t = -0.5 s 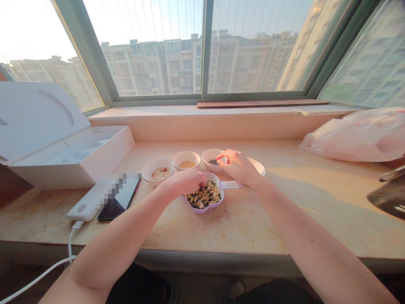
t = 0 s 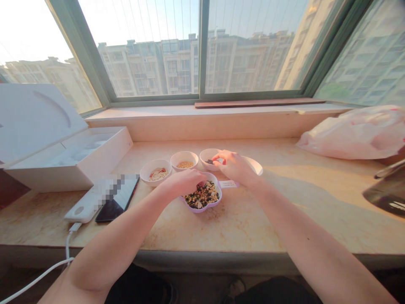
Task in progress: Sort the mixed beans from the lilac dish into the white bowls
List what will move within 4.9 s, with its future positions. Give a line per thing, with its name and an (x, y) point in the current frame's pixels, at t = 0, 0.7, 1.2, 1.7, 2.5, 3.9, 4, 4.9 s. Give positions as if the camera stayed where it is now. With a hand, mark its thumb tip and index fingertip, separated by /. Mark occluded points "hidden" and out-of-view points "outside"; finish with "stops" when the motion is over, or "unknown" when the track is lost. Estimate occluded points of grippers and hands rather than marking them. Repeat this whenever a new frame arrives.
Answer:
yellow bean: (204, 185) (197, 160) hidden hidden hidden hidden hidden hidden
left hand: (192, 186)/(196, 193) (196, 162)/(196, 157) (183, 163)/(186, 164) (186, 161)/(188, 163) (189, 164)/(190, 167) (196, 183)/(201, 190) (197, 184)/(200, 191) (195, 186)/(196, 195)
right hand: (216, 162)/(212, 164) (214, 164)/(211, 166) (203, 179)/(196, 181) unknown

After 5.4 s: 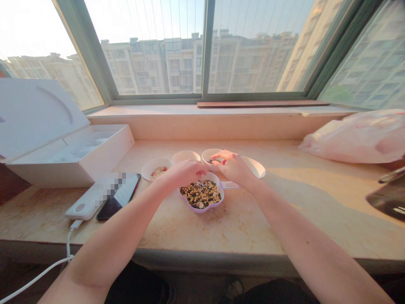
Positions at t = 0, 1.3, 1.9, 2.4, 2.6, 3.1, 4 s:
dark bean: hidden (196, 184) (216, 157) hidden hidden hidden hidden
left hand: (198, 173)/(200, 180) (187, 163)/(190, 163) (198, 171)/(201, 177) (196, 185)/(199, 193) (198, 185)/(197, 193) (198, 183)/(200, 192) (189, 164)/(191, 166)
right hand: (214, 162)/(210, 161) (203, 184)/(197, 189) (219, 157)/(215, 160) (217, 160)/(214, 162) (217, 161)/(214, 163) (215, 162)/(212, 162) (210, 191)/(201, 195)

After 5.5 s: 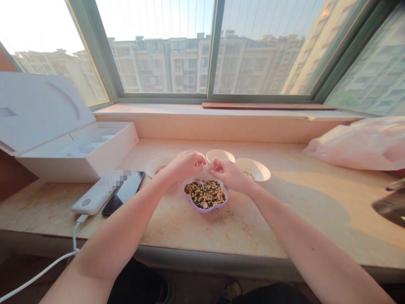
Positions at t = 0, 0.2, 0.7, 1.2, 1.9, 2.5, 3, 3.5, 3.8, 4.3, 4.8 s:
yellow bean: hidden hidden hidden hidden hidden hidden (207, 186) (197, 160) hidden hidden hidden
left hand: (201, 165)/(206, 168) (208, 168)/(212, 170) (196, 158)/(195, 165) (192, 159)/(192, 162) (197, 162)/(198, 168) unknown
right hand: (210, 172)/(213, 173) (210, 167)/(219, 167) (212, 184)/(209, 186) (211, 190)/(207, 193) (210, 180)/(208, 182) (222, 162)/(219, 163) (223, 161)/(222, 162) (220, 163)/(218, 165) (217, 171)/(213, 173) (215, 189)/(208, 191) (213, 187)/(207, 191)

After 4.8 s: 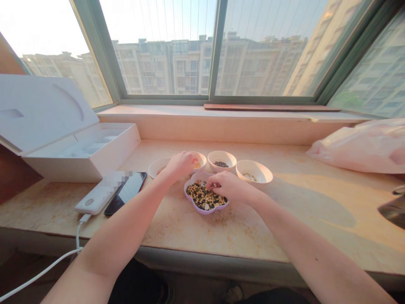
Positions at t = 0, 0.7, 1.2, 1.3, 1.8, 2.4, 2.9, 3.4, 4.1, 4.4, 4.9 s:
dark bean: hidden hidden hidden hidden hidden hidden hidden hidden hidden (199, 182) (220, 160)
left hand: (195, 163)/(196, 166) (214, 169)/(215, 172) (192, 161)/(193, 165) (191, 161)/(193, 164) (200, 187)/(204, 192) (197, 189)/(197, 195) (197, 188)/(199, 196) (203, 180)/(202, 186) (191, 160)/(190, 166) (191, 161)/(190, 167) (195, 159)/(197, 162)
right hand: (215, 189)/(209, 193) (211, 168)/(215, 165) (216, 175)/(211, 175) (215, 179)/(210, 179) (219, 175)/(213, 176) (218, 179)/(210, 180) (219, 183)/(210, 185) (217, 181)/(209, 183) (207, 182)/(203, 188) (205, 182)/(201, 188) (224, 161)/(219, 163)

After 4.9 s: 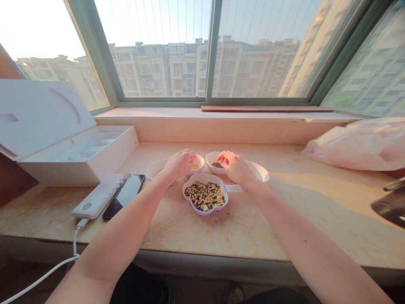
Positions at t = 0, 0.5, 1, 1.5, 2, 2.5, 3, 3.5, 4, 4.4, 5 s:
yellow bean: hidden hidden (210, 189) (205, 171) hidden hidden hidden hidden hidden hidden hidden
yellow bean: hidden hidden hidden hidden hidden hidden hidden hidden hidden (212, 192) (208, 172)
pale bean: hidden hidden hidden hidden hidden hidden (204, 184) (238, 164) hidden hidden hidden
left hand: (193, 160)/(195, 163) (205, 192)/(214, 195) (205, 190)/(202, 197) (203, 171)/(204, 177) (191, 163)/(189, 168) (190, 163)/(189, 169) (190, 164)/(190, 169) (205, 182)/(211, 186) (207, 193)/(207, 200) (206, 191)/(209, 201) (206, 173)/(210, 179)
right hand: (221, 162)/(217, 164) (227, 161)/(222, 160) (226, 163)/(219, 163) (220, 165)/(216, 166) (212, 185)/(206, 191) (211, 185)/(204, 190) (210, 186)/(207, 190) (239, 166)/(239, 167) (247, 173)/(242, 173) (247, 174)/(241, 173) (239, 168)/(236, 168)

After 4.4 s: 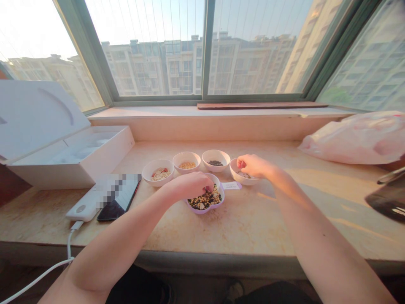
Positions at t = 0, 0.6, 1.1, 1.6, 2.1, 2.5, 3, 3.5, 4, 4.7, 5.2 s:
yellow bean: (209, 190) (205, 171) hidden hidden hidden hidden hidden hidden hidden hidden hidden
left hand: (203, 189)/(206, 199) (203, 171)/(207, 177) (187, 163)/(189, 166) (187, 163)/(185, 170) (187, 165)/(185, 171) (193, 162)/(199, 163) (195, 192)/(200, 195) (197, 190)/(199, 197) (199, 180)/(204, 184) (186, 164)/(187, 169) (185, 165)/(183, 171)
right hand: (244, 172)/(239, 170) (236, 166)/(233, 165) (209, 183)/(205, 187) (207, 183)/(204, 189) (206, 184)/(200, 190) (215, 163)/(213, 164) (220, 161)/(218, 163) (217, 164)/(215, 166) (214, 166)/(213, 168) (199, 198)/(197, 193) (204, 191)/(197, 194)

